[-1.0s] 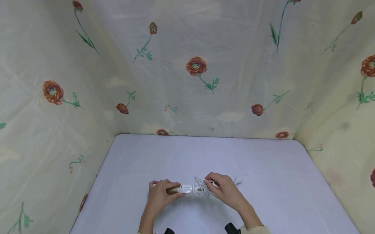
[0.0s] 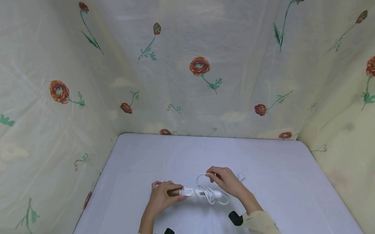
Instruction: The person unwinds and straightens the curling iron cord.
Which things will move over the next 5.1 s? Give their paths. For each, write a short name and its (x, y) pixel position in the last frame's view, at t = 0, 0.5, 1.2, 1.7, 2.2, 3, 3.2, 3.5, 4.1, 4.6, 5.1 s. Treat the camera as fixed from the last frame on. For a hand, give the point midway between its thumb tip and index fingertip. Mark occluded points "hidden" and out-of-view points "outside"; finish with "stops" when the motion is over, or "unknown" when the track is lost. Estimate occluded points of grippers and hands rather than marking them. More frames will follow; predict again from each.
white and gold curling iron with cord: (190, 192) (190, 190) (191, 188) (192, 188) (191, 186) (191, 184) stops
right hand: (212, 172) (213, 173) (211, 184) (213, 188) (205, 198) (205, 203) (205, 204) (206, 207) (209, 208) (210, 204) (212, 200)

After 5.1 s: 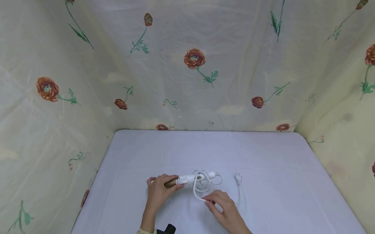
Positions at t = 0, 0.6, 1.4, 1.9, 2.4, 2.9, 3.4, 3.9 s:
right hand: (210, 195) (211, 187) (213, 176) (212, 171) (213, 165) (212, 164) (211, 168) (211, 176)

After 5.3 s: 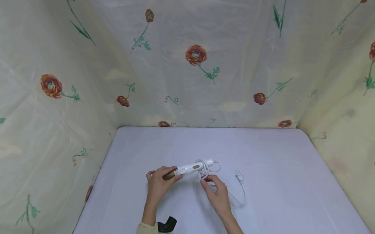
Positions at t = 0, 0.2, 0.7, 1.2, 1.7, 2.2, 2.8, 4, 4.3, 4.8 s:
white and gold curling iron with cord: (185, 170) (186, 170) (185, 170) (184, 169) (186, 172) (187, 173) (185, 176) (187, 179) (188, 177) (188, 175)
right hand: (208, 175) (209, 175) (212, 176) (208, 178) (209, 180) (211, 175) (214, 165) (210, 163) (209, 168) (212, 170)

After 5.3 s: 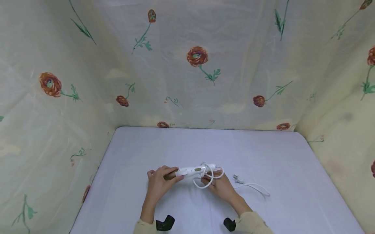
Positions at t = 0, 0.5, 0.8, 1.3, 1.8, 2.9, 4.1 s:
right hand: (206, 173) (207, 182) (205, 186) (206, 190) (208, 183) (214, 162) (212, 163)

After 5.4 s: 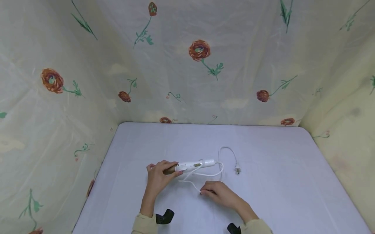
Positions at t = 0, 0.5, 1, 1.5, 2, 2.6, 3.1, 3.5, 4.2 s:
white and gold curling iron with cord: (186, 166) (186, 168) (188, 173) (188, 174) (187, 174) (188, 179) (190, 179) (190, 170) (193, 165)
left hand: (188, 165) (187, 166) (190, 169) (190, 170) (189, 170) (190, 175) (192, 175) (192, 167) (194, 162)
right hand: (207, 188) (209, 193) (213, 190) (217, 178) (223, 164) (225, 154) (225, 157) (224, 170) (225, 188)

